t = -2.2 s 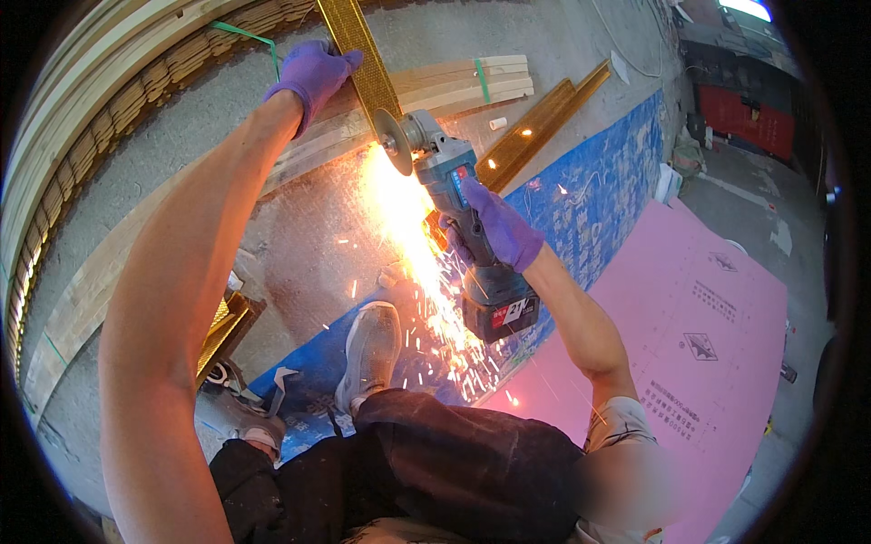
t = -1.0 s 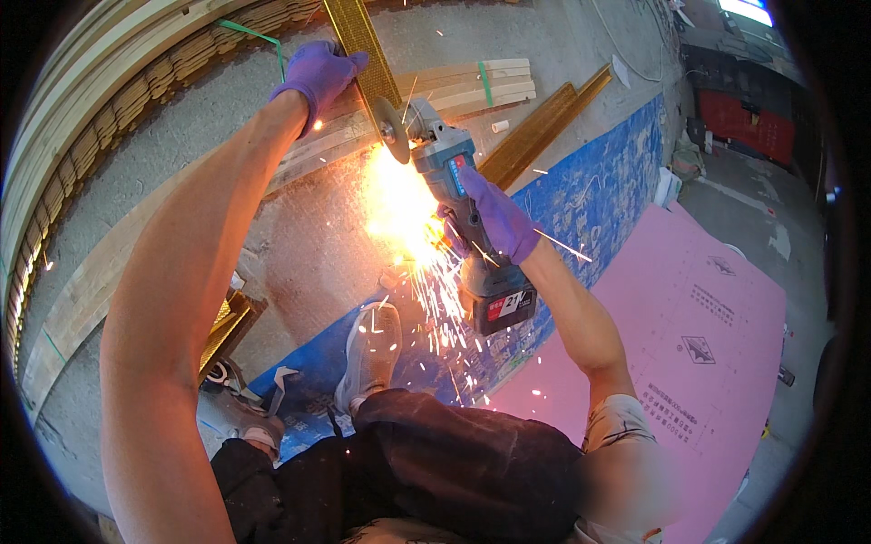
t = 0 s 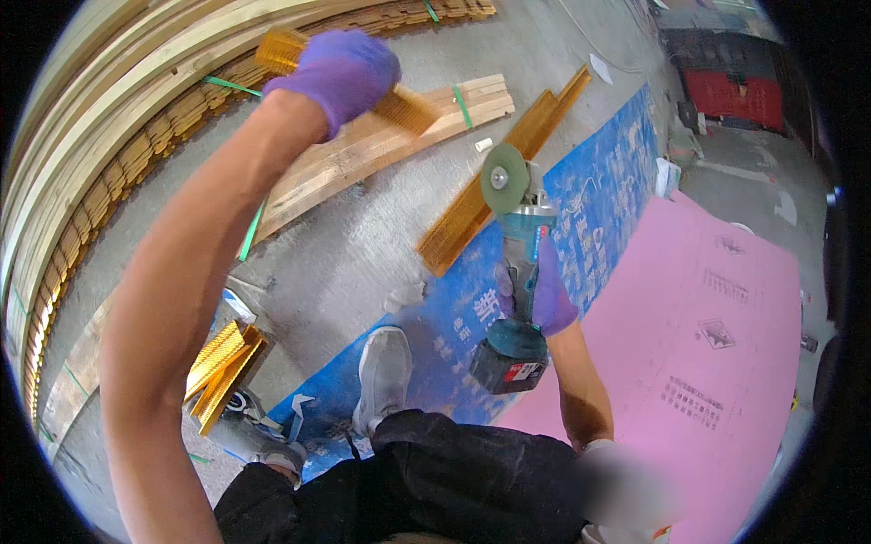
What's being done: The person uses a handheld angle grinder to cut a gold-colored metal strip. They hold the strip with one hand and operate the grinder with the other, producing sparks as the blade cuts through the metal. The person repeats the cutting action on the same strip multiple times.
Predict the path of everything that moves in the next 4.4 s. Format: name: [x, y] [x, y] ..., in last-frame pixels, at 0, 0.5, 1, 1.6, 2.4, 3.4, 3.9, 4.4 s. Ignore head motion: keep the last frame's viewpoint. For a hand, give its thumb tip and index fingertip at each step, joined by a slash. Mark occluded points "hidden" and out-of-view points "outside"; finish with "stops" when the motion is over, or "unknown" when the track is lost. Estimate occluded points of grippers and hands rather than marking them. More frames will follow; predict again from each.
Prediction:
cordless angle grinder: [521, 252] [507, 247] [489, 243] [479, 226] [474, 224] [469, 206] [465, 201] [462, 197]
short gold metal strip: [350, 82] [340, 111] [342, 104] [350, 102] stops
left hand: [372, 76]/[379, 72] [342, 117]/[340, 96] [342, 93]/[332, 106] [350, 91]/[341, 106] stops
right hand: [548, 233]/[505, 264] [530, 225]/[492, 262] [510, 221]/[475, 259] [483, 201]/[472, 245] [479, 198]/[466, 240] [472, 180]/[458, 219] [469, 174]/[456, 218] [468, 170]/[452, 211]

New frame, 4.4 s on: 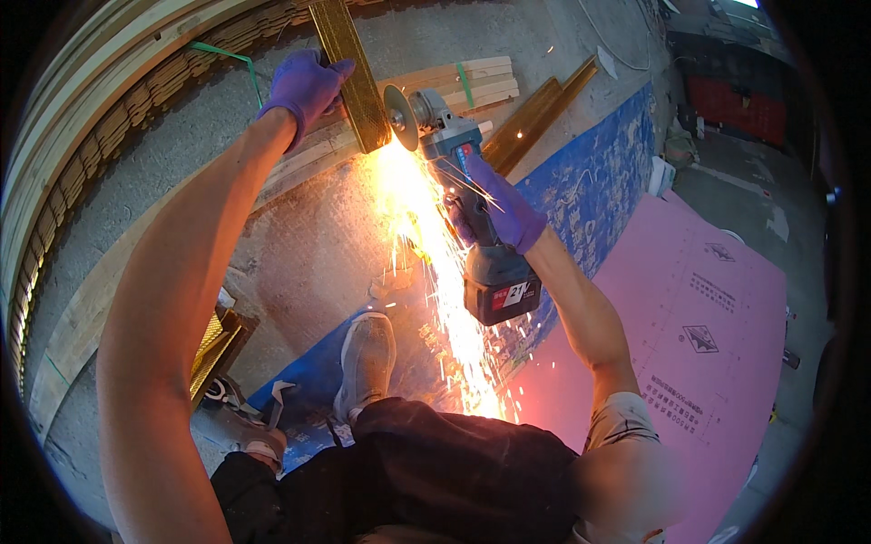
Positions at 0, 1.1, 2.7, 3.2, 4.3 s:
cordless angle grinder: [461, 182] [462, 202] [448, 225] [448, 218] [442, 207]
right hand: [470, 154]/[449, 195] [470, 174]/[453, 218] [456, 194]/[437, 238] [455, 187]/[431, 220] [448, 181]/[427, 214]

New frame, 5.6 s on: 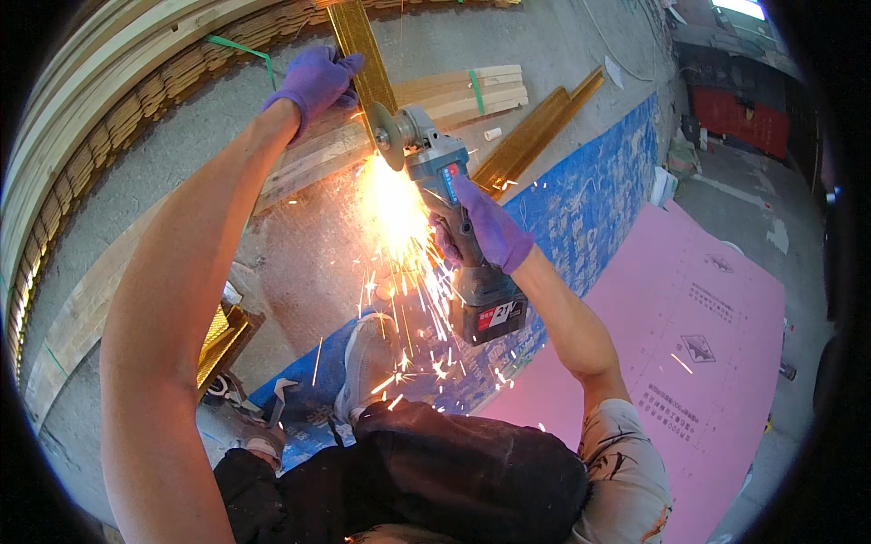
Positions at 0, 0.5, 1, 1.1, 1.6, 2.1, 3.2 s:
cordless angle grinder: [449, 204] [448, 199] [448, 220] [452, 231] [476, 267] [443, 271] [416, 261]
short gold metal strip: [365, 73] [363, 74] [362, 74] [365, 77] [335, 95] [201, 216] [185, 331]
left hand: [362, 57]/[353, 75] [363, 56]/[354, 74] [361, 56]/[353, 76] [364, 57]/[357, 77] [335, 70]/[323, 91] [190, 194]/[186, 210] [211, 365]/[164, 302]
right hand: [456, 173]/[437, 219] [454, 167]/[437, 214] [454, 192]/[436, 228] [459, 205]/[439, 241] [501, 259]/[457, 273] [464, 250]/[422, 275] [437, 234]/[405, 273]

